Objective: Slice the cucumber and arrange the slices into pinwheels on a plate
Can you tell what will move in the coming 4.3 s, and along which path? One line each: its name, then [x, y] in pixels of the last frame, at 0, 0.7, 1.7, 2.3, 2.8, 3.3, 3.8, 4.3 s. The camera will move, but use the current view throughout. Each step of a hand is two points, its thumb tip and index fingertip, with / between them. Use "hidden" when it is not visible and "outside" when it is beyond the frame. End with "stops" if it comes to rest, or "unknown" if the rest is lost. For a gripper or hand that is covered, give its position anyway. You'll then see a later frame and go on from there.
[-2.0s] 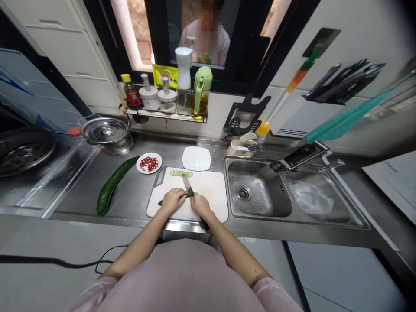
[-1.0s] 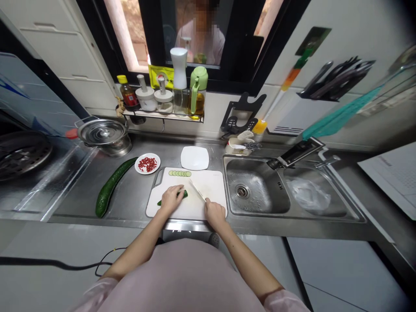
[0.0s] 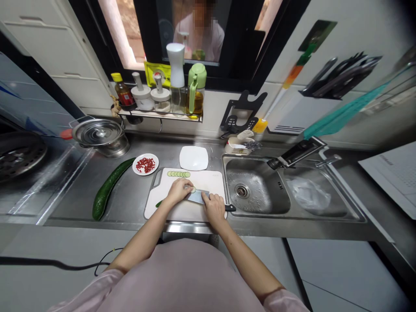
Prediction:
black-handled kitchen knife: [207, 199] [208, 200] [212, 193] [212, 196] [212, 196] [212, 196] [212, 196] [209, 191]
short cut cucumber piece: [161, 203] [161, 203] [173, 199] [174, 198] [161, 177] [159, 172] stops
thin round cucumber slice: [193, 190] [189, 175] stops
left hand: [192, 187]/[193, 186] [188, 174]/[188, 172] [184, 191]/[183, 187] [171, 203]/[173, 195] [161, 182]/[158, 176] [159, 177]/[155, 172] [160, 177]/[155, 172] [161, 174]/[158, 172]
right hand: [206, 201]/[203, 193] [211, 205]/[210, 195] [211, 201]/[214, 193] [186, 194]/[188, 187] [167, 183]/[170, 172] [171, 192]/[171, 185] [186, 194]/[185, 190] [209, 195]/[208, 193]

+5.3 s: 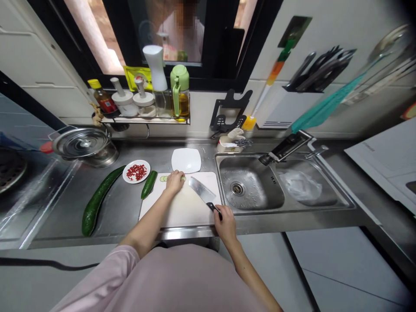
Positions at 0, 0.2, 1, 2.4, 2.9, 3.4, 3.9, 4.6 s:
black-handled kitchen knife: [207, 198] [207, 199] [206, 196] [197, 201] [189, 205] stops
thin round cucumber slice: [183, 179] [183, 180] [173, 197] stops
left hand: [182, 179]/[184, 177] [180, 179]/[183, 178] [169, 196]/[171, 194] [166, 198]/[167, 194] stops
right hand: [216, 210]/[214, 206] [216, 210]/[213, 206] [207, 204]/[208, 204] [201, 204]/[202, 204] [194, 208]/[194, 208] stops

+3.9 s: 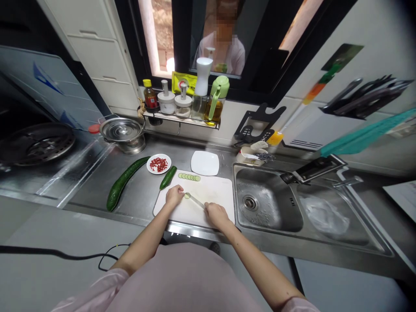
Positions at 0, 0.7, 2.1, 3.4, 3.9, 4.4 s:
black-handled kitchen knife: [202, 206] [201, 205] [204, 208] [206, 209] [215, 207] [214, 206]
right hand: [208, 210]/[207, 209] [210, 210]/[206, 209] [214, 214]/[210, 214] [214, 215]/[211, 215] [216, 212]/[216, 213] [216, 212]/[216, 214]

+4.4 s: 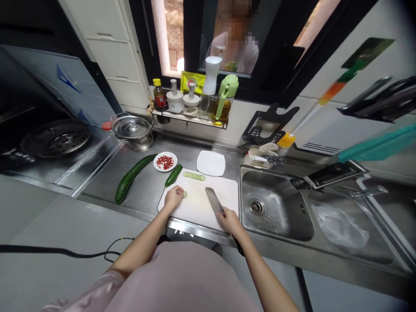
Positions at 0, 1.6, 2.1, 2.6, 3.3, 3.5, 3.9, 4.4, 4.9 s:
black-handled kitchen knife: [218, 207] hidden [219, 203] [220, 203] [212, 206] [207, 209] [204, 211] stops
thin round cucumber slice: [185, 194] [173, 196] hidden hidden hidden hidden hidden hidden hidden
thin round cucumber slice: [203, 178] [204, 178] [203, 178] [197, 189] [190, 196] stops
left hand: [183, 194]/[182, 192] [203, 178]/[204, 175] [203, 178]/[202, 179] [195, 187]/[194, 186] [188, 192]/[188, 192] stops

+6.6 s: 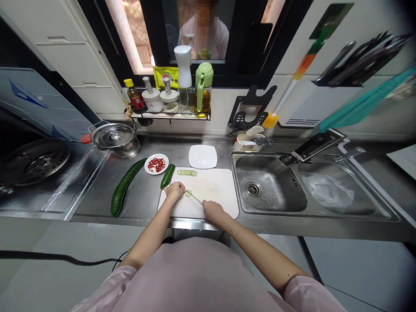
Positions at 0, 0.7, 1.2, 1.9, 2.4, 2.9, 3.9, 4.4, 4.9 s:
black-handled kitchen knife: [200, 202] [200, 202] [205, 206] [215, 193] stops
thin round cucumber slice: [188, 192] [188, 192] [188, 192] [189, 193] [186, 192] [171, 196] stops
left hand: [185, 190]/[184, 189] [185, 190]/[184, 190] [184, 190]/[184, 189] [186, 192]/[186, 191] [183, 191]/[183, 190] [168, 194]/[167, 195] [186, 179]/[187, 175] [194, 174]/[195, 171] [193, 175]/[194, 175]
right hand: [208, 209]/[205, 207] [209, 209]/[205, 207] [213, 213]/[211, 212] [220, 200]/[220, 200] stops

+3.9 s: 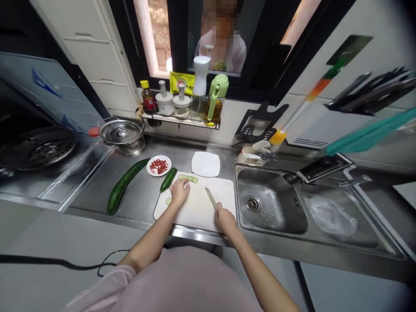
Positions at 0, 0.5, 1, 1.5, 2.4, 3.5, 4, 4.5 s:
black-handled kitchen knife: [214, 204] [214, 204] [214, 203] [213, 203] [206, 212] [203, 211] stops
thin round cucumber slice: [195, 180] [196, 180] [195, 182] [189, 200] stops
left hand: [187, 185]/[188, 181] [195, 180]/[196, 178] [194, 182]/[195, 181] [189, 196]/[191, 199] [190, 202]/[190, 198] stops
right hand: [219, 213]/[217, 209] [221, 213]/[218, 209] [220, 213]/[218, 208] [220, 213]/[217, 209] [212, 218]/[210, 215] stops

